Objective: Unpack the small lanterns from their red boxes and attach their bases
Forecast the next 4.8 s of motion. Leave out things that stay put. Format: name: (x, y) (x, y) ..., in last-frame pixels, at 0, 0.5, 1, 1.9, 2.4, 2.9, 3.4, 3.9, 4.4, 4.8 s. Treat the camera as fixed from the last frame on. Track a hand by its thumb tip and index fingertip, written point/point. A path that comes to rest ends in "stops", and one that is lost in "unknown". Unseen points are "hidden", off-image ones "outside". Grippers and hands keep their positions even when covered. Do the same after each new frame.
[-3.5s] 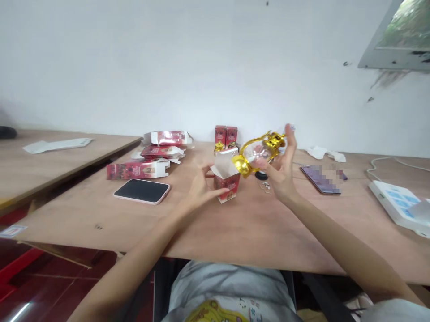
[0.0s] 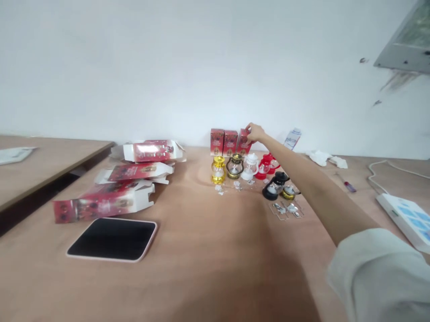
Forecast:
black lantern: (275, 187) (275, 187) (277, 179) (215, 195) (225, 196) (238, 206) (242, 206) (249, 214) (244, 211) (245, 213)
silver button battery: hidden hidden hidden hidden hidden hidden (261, 215) (260, 224) hidden hidden
silver button battery: hidden hidden hidden hidden hidden hidden hidden hidden (266, 226) (257, 219)
right hand: (247, 144)/(246, 131) (252, 135)/(247, 126) (277, 176)/(275, 175) (270, 215)/(266, 201) (270, 233)/(251, 208) (257, 216)/(250, 208) (262, 212)/(256, 210) (266, 227)/(261, 228) (273, 222)/(268, 223) (258, 220)/(255, 219)

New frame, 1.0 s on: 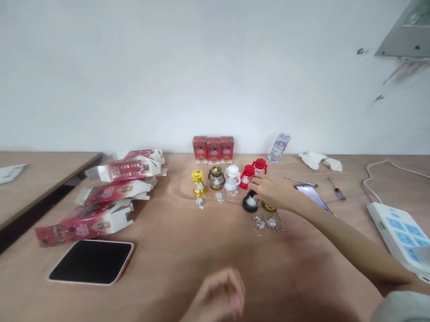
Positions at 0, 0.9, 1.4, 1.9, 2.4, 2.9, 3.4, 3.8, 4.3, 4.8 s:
black lantern: (254, 197) (190, 215) (200, 216) (211, 230) (216, 228) (223, 235) (218, 231) (219, 234) (221, 235) (223, 239)
silver button battery: hidden hidden hidden hidden (235, 236) (226, 254) hidden hidden hidden hidden
silver button battery: hidden hidden hidden hidden hidden hidden (235, 253) (234, 237) (229, 257) (226, 256)
left hand: (237, 298)/(242, 291) (206, 217)/(196, 203) (214, 221)/(206, 206) (214, 229)/(218, 218) (221, 231)/(220, 217) (223, 237)/(227, 227) (217, 234)/(222, 222) (217, 237)/(224, 225) (220, 238)/(226, 225) (222, 241)/(229, 230)
right hand: (255, 194)/(253, 192) (248, 233)/(246, 216) (245, 253)/(227, 227) (234, 234)/(227, 225) (236, 233)/(231, 231) (233, 256)/(227, 258) (242, 249)/(236, 251) (234, 238)/(232, 237) (235, 263)/(232, 267) (234, 262)/(225, 264)

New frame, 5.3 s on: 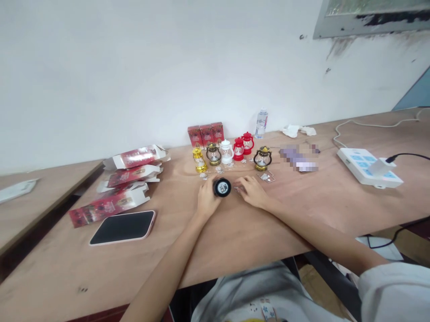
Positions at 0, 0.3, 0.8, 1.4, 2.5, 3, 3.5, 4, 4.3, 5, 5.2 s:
silver button battery: hidden hidden (236, 190) (237, 190) (230, 191) (227, 188) hidden hidden hidden hidden hidden
left hand: (222, 192)/(219, 176) (223, 192)/(220, 178) (223, 192)/(220, 179) (222, 194)/(222, 181) (225, 192)/(226, 179) (225, 190)/(223, 177) (222, 188)/(220, 177) (229, 197)/(225, 180) (228, 198)/(224, 181) (221, 191)/(219, 178) (221, 191)/(219, 177)
right hand: (240, 188)/(234, 185) (238, 191)/(235, 189) (238, 190)/(235, 189) (241, 186)/(235, 188) (236, 195)/(228, 194) (235, 200)/(223, 191) (232, 200)/(222, 186) (234, 200)/(227, 193) (234, 200)/(226, 196) (241, 189)/(236, 186) (241, 191)/(237, 189)

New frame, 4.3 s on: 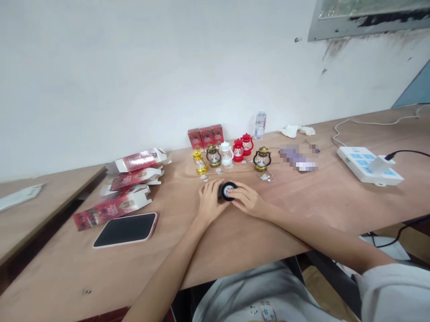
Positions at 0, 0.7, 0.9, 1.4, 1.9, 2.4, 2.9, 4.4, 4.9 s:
left hand: (228, 198)/(224, 182) (221, 192)/(219, 179) (221, 192)/(219, 178) (221, 192)/(218, 178) stops
right hand: (234, 201)/(226, 197) (241, 190)/(237, 187) (241, 192)/(237, 190) (238, 190)/(238, 189) (237, 189)/(235, 187) (247, 186)/(239, 183) (248, 192)/(239, 184) (240, 185)/(242, 187) (240, 186)/(245, 188)

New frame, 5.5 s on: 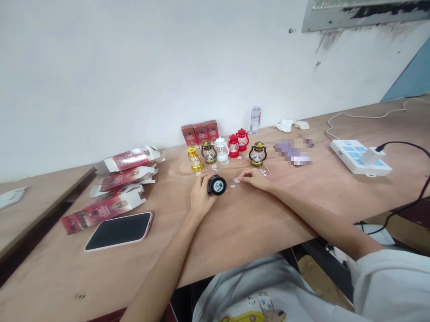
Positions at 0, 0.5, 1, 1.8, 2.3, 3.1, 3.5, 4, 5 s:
black lantern: (216, 185) (214, 182) (214, 181) (215, 181) (220, 184) (221, 185) (223, 186) (225, 187) (221, 184)
small white battery cover: (236, 180) (238, 179) (238, 179) (238, 177) (227, 188) (226, 186) (228, 185) (229, 187) hidden
left hand: (215, 190)/(215, 176) (218, 188)/(212, 175) (215, 186)/(209, 172) (215, 187)/(210, 177) (220, 189)/(216, 179) (222, 190)/(217, 180) (223, 191)/(220, 181) (228, 192)/(222, 182) (217, 190)/(225, 184)
right hand: (238, 178)/(239, 181) (240, 172)/(242, 174) (240, 173)/(242, 175) (237, 177)/(237, 179) (233, 195)/(229, 196) (234, 192)/(230, 190) (233, 183)/(231, 183) (231, 184)/(229, 183) (227, 194)/(230, 183)

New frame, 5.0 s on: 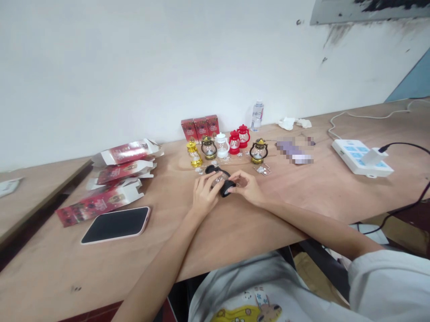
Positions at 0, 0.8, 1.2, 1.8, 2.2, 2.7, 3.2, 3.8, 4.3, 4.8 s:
left hand: (216, 187)/(224, 181) (224, 187)/(221, 176) (224, 186)/(221, 176) (216, 182)/(214, 172) (218, 183)/(216, 173) stops
right hand: (227, 190)/(230, 180) (230, 184)/(230, 175) (230, 183)/(230, 176) (233, 184)/(233, 183) (232, 182)/(235, 183) (232, 184)/(234, 181) (230, 185)/(233, 182) (231, 184)/(232, 184) (236, 175)/(232, 173) (233, 182)/(227, 181)

